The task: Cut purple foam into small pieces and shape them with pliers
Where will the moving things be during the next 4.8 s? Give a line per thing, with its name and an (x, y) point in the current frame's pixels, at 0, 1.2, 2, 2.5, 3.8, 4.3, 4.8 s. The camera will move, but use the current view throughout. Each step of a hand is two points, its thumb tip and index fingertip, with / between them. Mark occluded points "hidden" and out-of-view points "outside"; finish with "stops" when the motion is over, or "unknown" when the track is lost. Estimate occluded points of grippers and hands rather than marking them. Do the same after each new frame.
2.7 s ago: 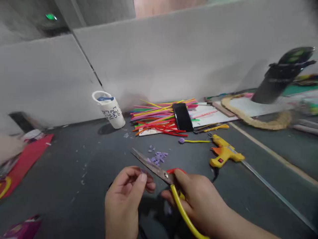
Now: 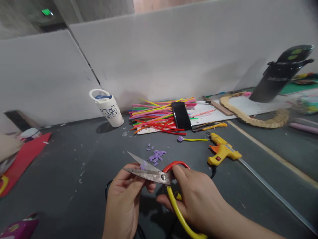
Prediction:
scissors with red and yellow handles: (165, 179) (165, 179) (179, 167) (179, 172) (166, 177) stops
small purple foam piece: (143, 166) (144, 164) (162, 180) (168, 189) (142, 166) stops
left hand: (149, 174)/(142, 170) (148, 171)/(145, 170) (159, 182)/(161, 187) (167, 183)/(169, 187) (145, 170)/(143, 169) (147, 173)/(143, 174) (146, 172)/(142, 172)
right hand: (158, 196)/(170, 181) (157, 195)/(170, 183) (169, 180)/(172, 184) (171, 186)/(174, 188) (160, 196)/(169, 180) (159, 196)/(169, 183) (159, 196)/(170, 184)

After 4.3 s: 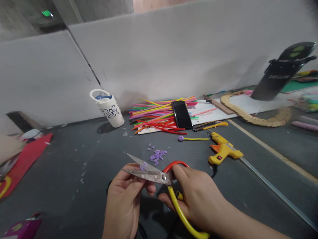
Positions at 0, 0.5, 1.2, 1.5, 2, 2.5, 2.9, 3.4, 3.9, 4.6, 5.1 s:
scissors with red and yellow handles: (166, 179) (166, 179) (166, 179) (166, 179) (181, 166) (181, 166) (185, 162) (190, 152) (187, 152) (183, 153) (181, 154)
small purple foam piece: (143, 167) (143, 166) (144, 165) (144, 164) (167, 179) (171, 184) (170, 181) (148, 161) (151, 145) stops
left hand: (148, 172)/(143, 174) (146, 172)/(143, 172) (147, 172)/(147, 174) (147, 171)/(146, 173) (164, 183)/(165, 188) (168, 180)/(173, 186) (170, 182)/(166, 187) (146, 163)/(146, 168) (147, 148)/(145, 142) (141, 155)/(148, 154) (153, 169)/(157, 172)
right hand: (160, 195)/(170, 182) (160, 195)/(171, 183) (160, 191)/(171, 184) (161, 188)/(173, 186) (171, 178)/(173, 180) (172, 179)/(174, 182) (172, 171)/(174, 174) (178, 161)/(183, 165) (178, 160)/(182, 164) (176, 162)/(178, 165) (174, 164)/(176, 166)

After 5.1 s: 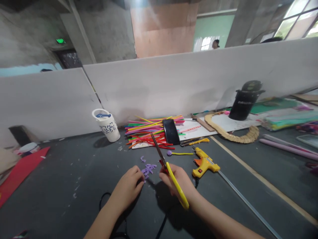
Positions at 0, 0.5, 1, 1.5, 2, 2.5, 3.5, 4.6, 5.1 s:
scissors with red and yellow handles: (166, 167) (168, 171) (164, 175) (165, 177) (155, 186) (155, 189) stops
small purple foam piece: (144, 182) (156, 186) (156, 188) (156, 189) (136, 173) stops
left hand: (143, 182)/(146, 184) (158, 186)/(159, 191) (154, 187)/(156, 191) (156, 190)/(157, 193) (139, 178)/(136, 176) (139, 180)/(135, 178) (138, 182)/(136, 179) stops
right hand: (160, 176)/(162, 178) (156, 182)/(158, 184) (160, 188)/(161, 188) (158, 188)/(160, 189) (143, 214)/(155, 189) (143, 217)/(157, 193) (142, 217)/(157, 198) (143, 214)/(155, 195) (142, 212)/(155, 196)

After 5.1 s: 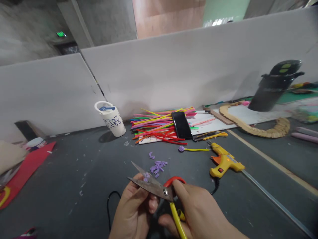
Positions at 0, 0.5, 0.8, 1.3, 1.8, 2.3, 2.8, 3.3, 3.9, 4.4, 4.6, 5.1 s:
small purple foam piece: (147, 177) (147, 176) (147, 175) (147, 172) stops
left hand: (149, 186)/(149, 185) (151, 183)/(149, 181) (151, 184)/(150, 183) (150, 180)/(145, 177) (151, 182)/(148, 180) (153, 183)/(151, 180) (152, 180)/(151, 180) (149, 179)/(150, 180) (152, 186)/(150, 181) (153, 185)/(151, 179) (151, 181)/(150, 180) (153, 179)/(152, 178)
right hand: (156, 220)/(169, 199) (156, 217)/(172, 203) (158, 213)/(172, 203) (157, 214)/(172, 193) (156, 219)/(170, 198) (156, 217)/(171, 202) (156, 213)/(171, 202) (157, 213)/(172, 196) (157, 222)/(171, 199) (156, 221)/(171, 199) (156, 218)/(172, 197) (157, 217)/(171, 197)

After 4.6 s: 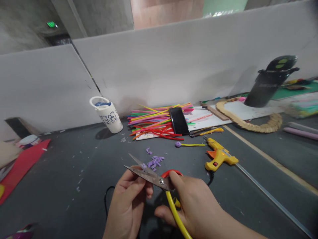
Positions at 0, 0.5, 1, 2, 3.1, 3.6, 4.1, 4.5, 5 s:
scissors with red and yellow handles: (164, 184) (164, 184) (163, 184) (164, 184) (164, 186) (165, 184) (164, 185) (166, 182) (168, 168)
small purple foam piece: (144, 166) (144, 167) (143, 166) (144, 168) (144, 167) (144, 168) (143, 168) (144, 174) (144, 175)
right hand: (152, 211)/(168, 191) (153, 210)/(168, 191) (154, 203)/(170, 192) (154, 220)/(168, 190) (153, 221)/(168, 193) (154, 217)/(167, 191) (155, 216)/(166, 190) (158, 196)/(174, 193) (169, 176)/(176, 165)

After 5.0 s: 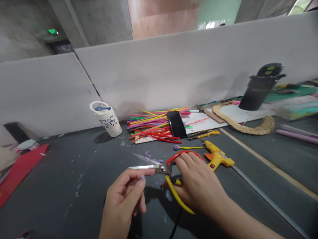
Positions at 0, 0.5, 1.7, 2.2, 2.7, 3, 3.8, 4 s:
scissors with red and yellow handles: (166, 171) (168, 168) (181, 182) (179, 183) (178, 181) (167, 184) (164, 187) (164, 188)
small purple foam piece: (143, 178) (134, 171) (168, 198) (168, 202) (163, 191) (142, 179) stops
left hand: (146, 179)/(149, 178) (136, 173)/(138, 174) (166, 190)/(169, 198) (172, 199)/(171, 199) (165, 193)/(162, 193) (144, 182)/(141, 182) (148, 182)/(141, 180) (148, 182)/(142, 178)
right hand: (167, 179)/(174, 168) (170, 174)/(175, 168) (171, 193)/(173, 197) (168, 194)/(173, 196) (165, 198)/(171, 192) (157, 206)/(169, 184) (155, 204)/(167, 189) (156, 205)/(168, 190)

